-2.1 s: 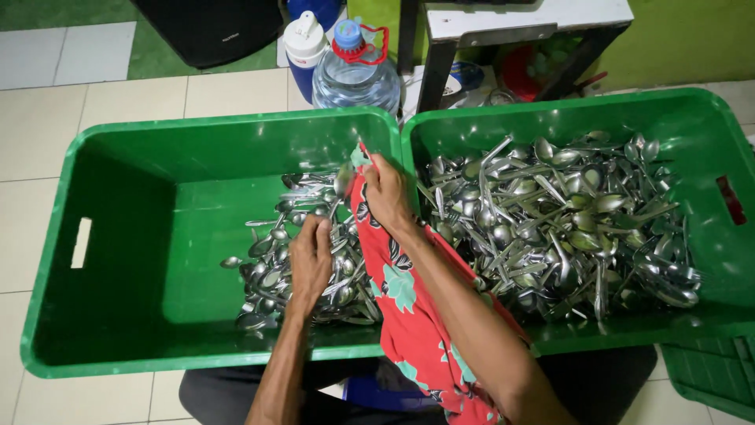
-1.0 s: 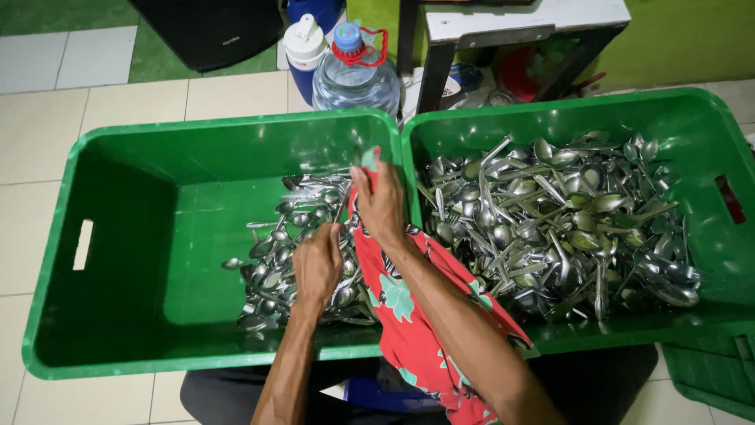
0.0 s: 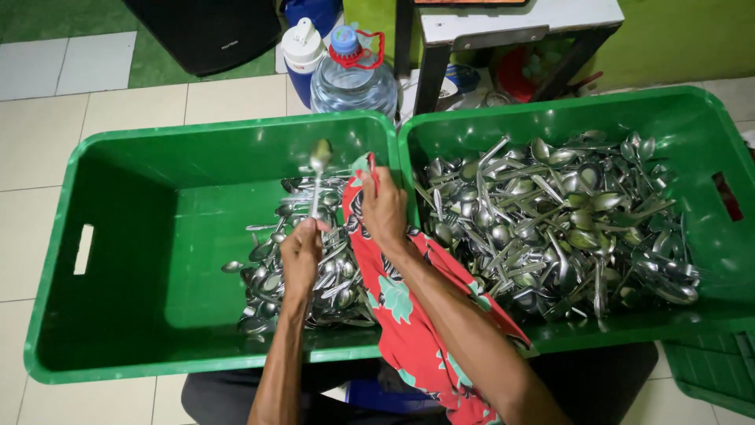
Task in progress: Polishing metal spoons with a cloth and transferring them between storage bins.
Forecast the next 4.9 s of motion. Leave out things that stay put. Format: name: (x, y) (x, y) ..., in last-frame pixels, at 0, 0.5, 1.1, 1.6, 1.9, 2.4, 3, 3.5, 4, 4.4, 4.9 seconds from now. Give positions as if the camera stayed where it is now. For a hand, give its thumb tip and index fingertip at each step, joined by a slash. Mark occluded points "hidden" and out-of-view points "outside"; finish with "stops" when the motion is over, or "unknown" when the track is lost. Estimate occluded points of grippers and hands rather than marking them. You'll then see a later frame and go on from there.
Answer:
red floral cloth: (413, 313) (413, 321) (420, 327) (412, 322) (413, 323) (417, 328) (417, 327) (413, 322) (408, 320) (410, 323) (403, 320)
metal spoon: (317, 187) (353, 189) (327, 190) (343, 213) (349, 200) (320, 192) (331, 197) (300, 213) (292, 248) (333, 234) (351, 215)
left hand: (308, 224)/(328, 232) (333, 231)/(348, 241) (313, 231)/(326, 240) (331, 242)/(334, 238) (349, 237)/(345, 232) (335, 235)/(334, 246) (327, 239)/(330, 249) (277, 234)/(284, 240) (262, 202)/(274, 221) (309, 182)/(317, 200) (340, 221)/(355, 221)
right hand: (362, 176)/(363, 176) (343, 193)/(353, 203) (324, 220)/(314, 207) (341, 201)/(356, 196) (350, 199)/(360, 196) (332, 228)/(318, 219) (332, 222)/(322, 214) (359, 196)/(355, 190) (362, 187)/(363, 191) (337, 215)/(337, 216) (353, 193)/(352, 185)

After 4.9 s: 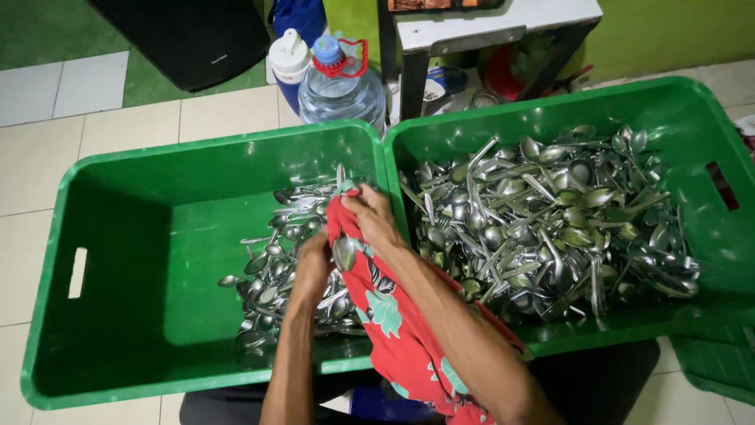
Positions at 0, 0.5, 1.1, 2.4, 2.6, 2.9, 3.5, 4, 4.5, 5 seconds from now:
red floral cloth: (399, 325) (400, 322) (399, 323) (409, 328) (408, 329) (406, 333) (398, 330) (404, 334) (412, 344) (417, 345)
metal spoon: (342, 222) (353, 219) (340, 208) (318, 263) (301, 272) (305, 260) (305, 216) (315, 227) (306, 241) (302, 248)
left hand: (330, 229)/(346, 227) (351, 240)/(357, 262) (343, 238)/(344, 250) (300, 270)/(306, 269) (272, 281)/(278, 281) (278, 239)/(278, 252) (296, 209)/(311, 202) (295, 210)/(308, 190) (280, 217)/(301, 214) (276, 227)/(293, 227)
right hand: (343, 200)/(343, 192) (351, 187)/(349, 186) (347, 199)/(347, 197) (348, 202)/(348, 197) (329, 209)/(337, 202) (332, 211)/(348, 236) (315, 242)/(325, 239) (310, 256)/(319, 223) (308, 268)/(311, 274) (315, 283)/(321, 257)

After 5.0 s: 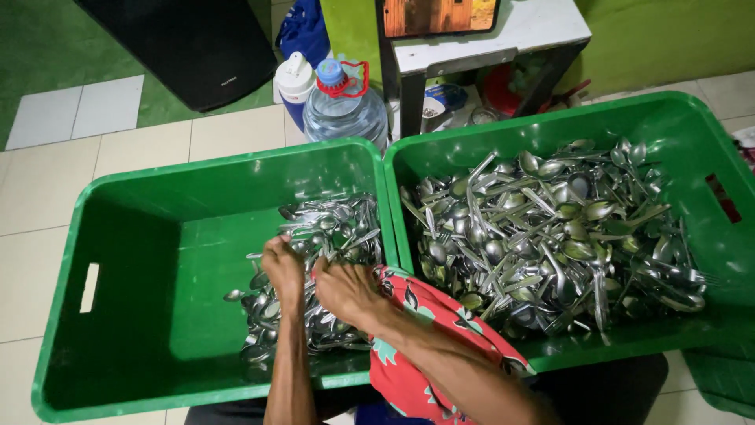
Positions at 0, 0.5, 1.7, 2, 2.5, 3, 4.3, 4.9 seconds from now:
red floral cloth: (419, 357) (417, 360) (416, 357) (410, 353) (408, 351) (407, 354) (417, 359) (404, 350)
metal spoon: (304, 262) (301, 263) (285, 238) (308, 241) (337, 246) (324, 251) (323, 246) (345, 250)
left hand: (279, 241)/(296, 241) (273, 237)/(285, 236) (282, 244)/(298, 239) (298, 256)/(320, 252) (333, 263)/(347, 275) (321, 264)/(336, 279) (320, 270)/(332, 271) (303, 251)/(309, 258)
right hand: (317, 296)/(323, 270) (311, 294)/(322, 289) (324, 303)/(312, 286) (349, 237)/(342, 220) (346, 228)/(345, 221) (323, 244)/(315, 235) (318, 257)/(316, 254) (333, 242)/(342, 229)

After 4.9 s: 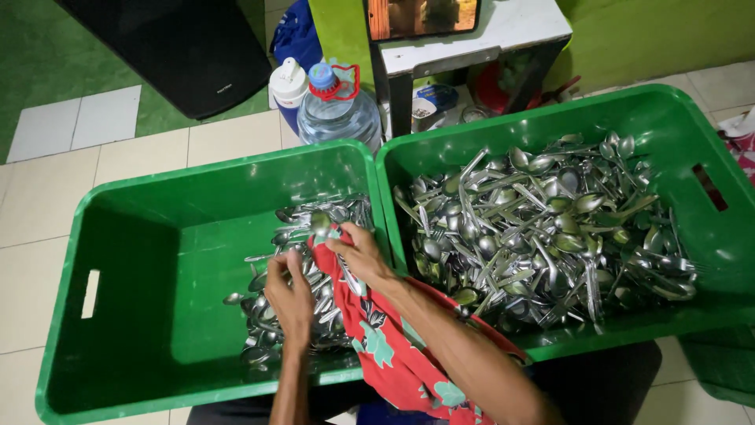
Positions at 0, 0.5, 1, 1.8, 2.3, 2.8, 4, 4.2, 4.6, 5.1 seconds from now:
metal spoon: (337, 251) (303, 265) (291, 267) (270, 271) (294, 242) (289, 258) (317, 274) (315, 283) (308, 281) (306, 275)
left hand: (294, 253)/(301, 260) (276, 227)/(290, 218) (303, 215)/(326, 220) (209, 242)/(230, 227) (277, 230)/(301, 221) (254, 230)/(282, 231) (308, 289)/(320, 301) (306, 297)/(320, 307) (300, 293)/(320, 308) (297, 291)/(308, 285)
right hand: (325, 244)/(335, 231) (311, 279)/(320, 283) (317, 245)/(308, 215) (303, 284)/(311, 290) (315, 282)/(290, 259) (303, 292)/(308, 287) (334, 249)/(324, 235) (341, 228)/(333, 224) (310, 267)/(307, 256) (329, 240)/(322, 234)

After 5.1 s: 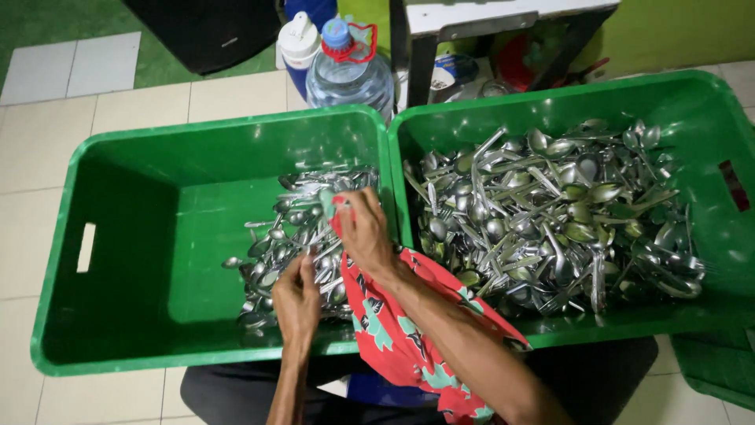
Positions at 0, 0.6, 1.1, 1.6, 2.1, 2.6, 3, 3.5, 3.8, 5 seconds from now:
red floral cloth: (407, 326) (414, 337) (412, 332) (417, 336) (410, 334) (403, 313) (395, 302) (396, 299) (396, 307) (644, 288)
metal spoon: (319, 242) (334, 248) (279, 267) (230, 232) (304, 245) hidden hidden hidden hidden hidden
left hand: (308, 257)/(319, 252) (318, 224)/(298, 207) (243, 221)/(256, 209) (173, 217)/(183, 210) (296, 183)/(303, 168) (385, 266)/(338, 238) (325, 240)/(327, 223) (340, 243)/(326, 232) (312, 251)/(333, 224) (552, 417)/(559, 390)
right hand: (344, 208)/(337, 201) (322, 236)/(338, 250) (327, 224)/(324, 229) (322, 274)/(309, 245) (308, 269)/(299, 253) (341, 224)/(351, 203) (349, 213)/(346, 208) (367, 222)/(372, 194) (384, 273)/(372, 245) outside/(737, 215)

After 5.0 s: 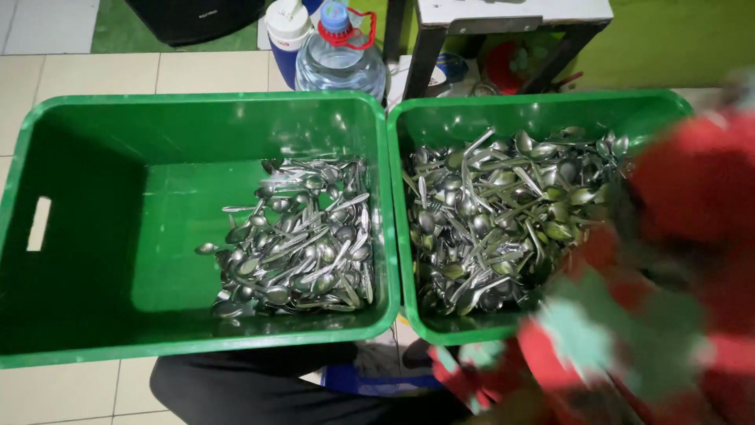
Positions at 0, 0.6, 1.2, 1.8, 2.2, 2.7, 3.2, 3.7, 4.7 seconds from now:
red floral cloth: (643, 301) (411, 290) (404, 295) (414, 294) (419, 286) (424, 290) (425, 291) (424, 288) (407, 289)
metal spoon: hidden hidden hidden hidden hidden hidden hidden (285, 195) (276, 183)
left hand: (523, 417)/(530, 391) (341, 239)/(331, 221) (347, 217)/(335, 214) (295, 237)/(293, 246) (284, 233)/(282, 243) (284, 232)/(284, 233) (280, 248)/(277, 242) (279, 223)/(283, 238) (273, 212)/(284, 218)
right hand: outside/(731, 237) (362, 211)/(353, 207) (342, 222)/(350, 198) (365, 182)/(370, 176) (364, 185)/(362, 182) (362, 189)/(363, 188) (361, 184)/(363, 178) (363, 182)/(369, 172) (344, 175)/(345, 169)

